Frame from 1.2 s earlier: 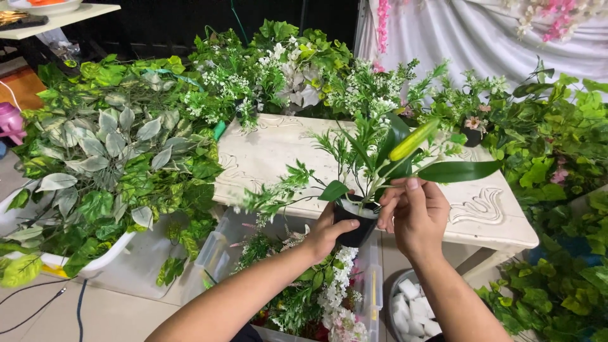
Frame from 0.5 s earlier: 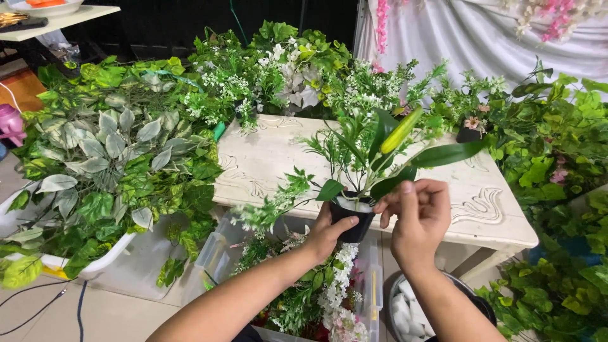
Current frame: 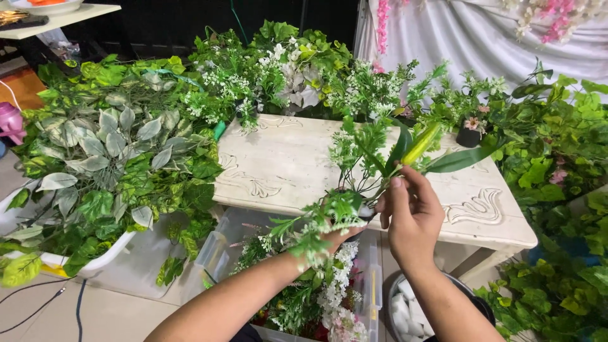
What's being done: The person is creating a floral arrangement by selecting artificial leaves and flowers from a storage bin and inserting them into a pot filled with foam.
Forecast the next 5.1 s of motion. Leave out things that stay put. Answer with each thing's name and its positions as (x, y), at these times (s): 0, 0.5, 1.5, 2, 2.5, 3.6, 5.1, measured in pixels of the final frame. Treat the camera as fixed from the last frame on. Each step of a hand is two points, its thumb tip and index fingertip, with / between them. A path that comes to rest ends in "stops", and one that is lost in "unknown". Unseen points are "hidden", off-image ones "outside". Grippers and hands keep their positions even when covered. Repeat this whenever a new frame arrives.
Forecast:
small black pot with foam and artificial greenery: (355, 219) (358, 225) (364, 230) (359, 228) (358, 230) (359, 231) (354, 225)
artificial lily bud stem with long leaves: (407, 161) (405, 165) (415, 170) (401, 161) (398, 156) (398, 166) (383, 161)
left hand: (380, 222)/(361, 213) (383, 227)/(366, 232) (384, 241)/(365, 247) (372, 231)/(350, 226) (371, 237)/(348, 230) (374, 239)/(365, 214) (374, 230)/(364, 202)
right hand: (399, 187)/(396, 173) (403, 179)/(413, 167) (421, 176)/(417, 168) (393, 182)/(398, 166) (386, 181)/(388, 163) (397, 186)/(388, 177) (387, 183)/(388, 164)

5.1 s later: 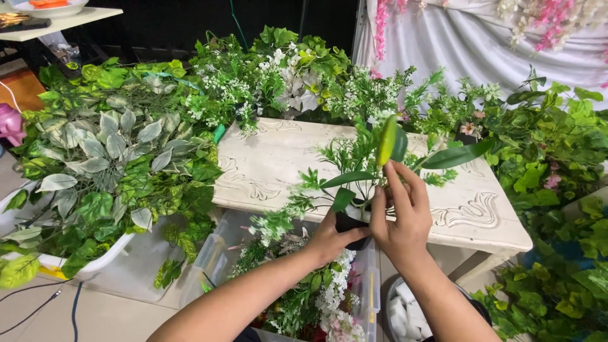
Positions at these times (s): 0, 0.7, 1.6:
small black pot with foam and artificial greenery: (353, 227) (332, 203) (352, 203)
artificial lily bud stem with long leaves: (383, 163) (341, 147) (309, 168)
left hand: (373, 232)/(363, 205) (347, 207)/(330, 195) (357, 214)/(331, 196)
right hand: (387, 185)/(388, 166) (354, 215)/(362, 193) (351, 212)/(359, 199)

